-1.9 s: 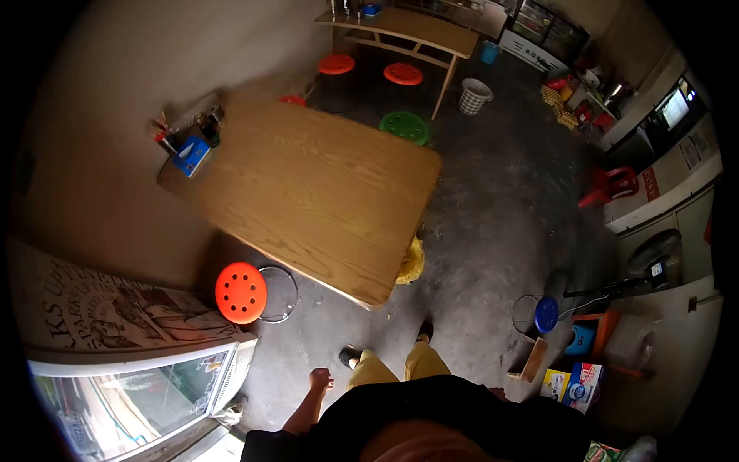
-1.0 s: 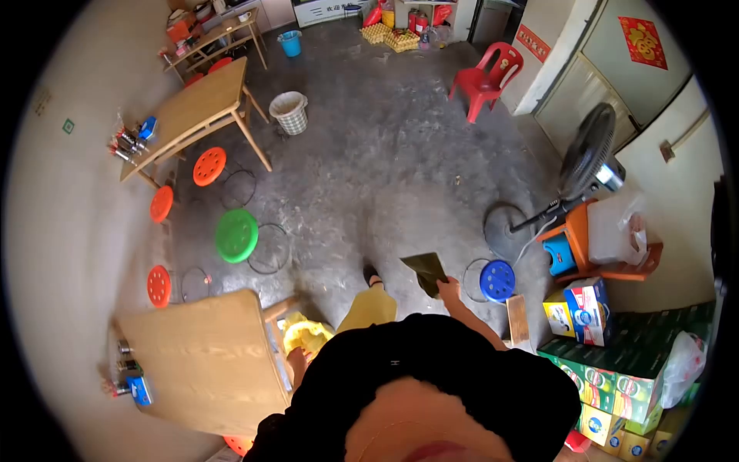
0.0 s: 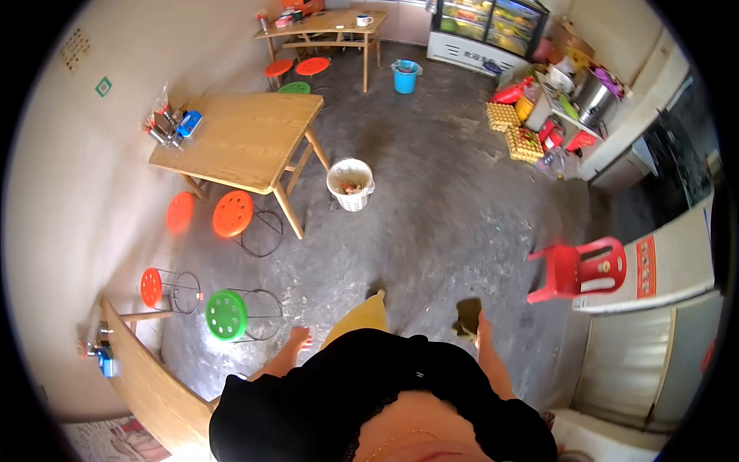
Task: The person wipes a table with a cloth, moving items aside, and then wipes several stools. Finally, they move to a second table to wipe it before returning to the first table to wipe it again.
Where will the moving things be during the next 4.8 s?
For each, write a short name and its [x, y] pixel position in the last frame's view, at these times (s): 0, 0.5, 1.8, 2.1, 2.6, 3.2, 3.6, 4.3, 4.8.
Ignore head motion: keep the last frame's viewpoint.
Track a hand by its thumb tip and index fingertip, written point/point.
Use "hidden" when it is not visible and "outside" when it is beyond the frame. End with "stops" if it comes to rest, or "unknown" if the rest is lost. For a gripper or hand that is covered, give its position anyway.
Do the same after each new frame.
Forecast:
olive green cloth: [468, 315] hidden [341, 67] [302, 75] [287, 93] [284, 92] [282, 97] [283, 96] [284, 106]
green round stool: [294, 89] [294, 89] [294, 89] [294, 89] [289, 98] [289, 99] [290, 99] [285, 109] [282, 129]
left hand: [310, 326]/[311, 330] [332, 221]/[334, 227] [312, 89]/[313, 92] [304, 99]/[306, 102] [296, 110]/[296, 115] [296, 110]/[296, 113] [298, 111]/[299, 113] [287, 123]/[288, 128] [291, 141]/[291, 148]
right hand: [475, 312]/[473, 315] [473, 229]/[474, 239] [338, 64]/[339, 66] [305, 77]/[305, 76] [290, 102]/[282, 98] [284, 101]/[277, 98] [290, 99]/[282, 99] [283, 97]/[286, 96] [286, 103]/[288, 106]

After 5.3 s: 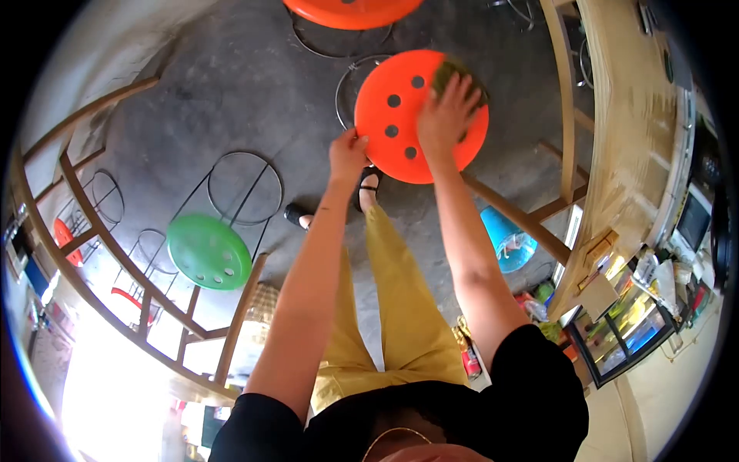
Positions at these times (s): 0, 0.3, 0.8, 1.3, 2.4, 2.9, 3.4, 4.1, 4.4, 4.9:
olive green cloth: [457, 83] [396, 150] [390, 126] outside outside outside [419, 64] [455, 113] [405, 187] [494, 270]
orange round stool: [352, 8] [352, 8] [352, 8] outside outside outside outside stops
orange round stool: [420, 115] [420, 119] [419, 121] [421, 127] [421, 127] [421, 127] [421, 127] [437, 118] [433, 124] [440, 144]
left hand: [366, 134]/[365, 129] [353, 142]/[357, 140] [353, 145]/[357, 145] [318, 23]/[310, 26] [325, 18]/[318, 15] outside [298, 31]/[300, 37] [389, 78]/[382, 80] [381, 77]/[370, 71] [490, 286]/[485, 258]
right hand: [425, 93]/[448, 73] [391, 174]/[392, 142] [384, 148]/[384, 119] outside outside outside [430, 59]/[447, 49] [445, 108]/[473, 101] [399, 201]/[415, 175] [477, 284]/[492, 263]

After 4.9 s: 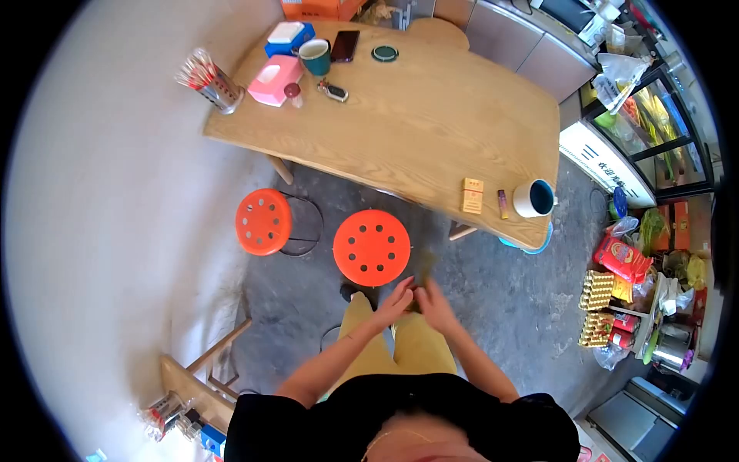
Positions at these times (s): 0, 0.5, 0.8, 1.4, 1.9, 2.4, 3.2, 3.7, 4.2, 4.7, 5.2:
olive green cloth: [420, 277] [353, 149] [376, 144] [363, 102] [425, 171] [439, 155] [500, 115] [526, 92] [523, 103] [533, 146] [558, 152]
left hand: [406, 287]/[408, 278] [375, 167]/[359, 156] [407, 169]/[394, 141] [386, 127]/[384, 104] [430, 205]/[443, 183] [445, 184]/[455, 162] [503, 137]/[511, 123] [530, 115]/[537, 104] [522, 133]/[528, 124] [520, 165]/[537, 166] [565, 150]/[565, 148]
right hand: [421, 290]/[428, 274] [486, 317]/[485, 309] [481, 350]/[481, 346] [453, 342]/[455, 337] [411, 352]/[416, 345] [530, 263]/[549, 245] [549, 210]/[546, 200] [542, 122]/[549, 110] [528, 116]/[533, 104] [535, 166]/[543, 153] [578, 249]/[575, 245]

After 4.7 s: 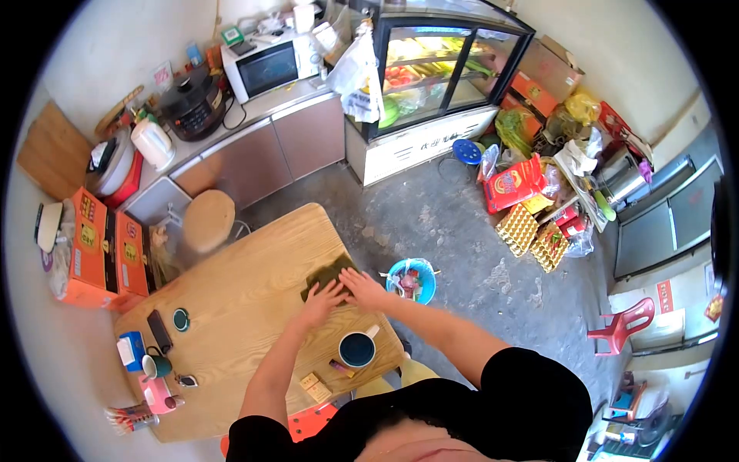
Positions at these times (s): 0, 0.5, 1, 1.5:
olive green cloth: [328, 278] [344, 278] [546, 297] [546, 253]
left hand: [332, 307]/[345, 291] [347, 269]/[348, 261] [553, 295]/[546, 282] [549, 250]/[541, 247]
right hand: [345, 293]/[342, 270] [443, 310]/[440, 303] [548, 290]/[543, 286] [554, 243]/[550, 246]

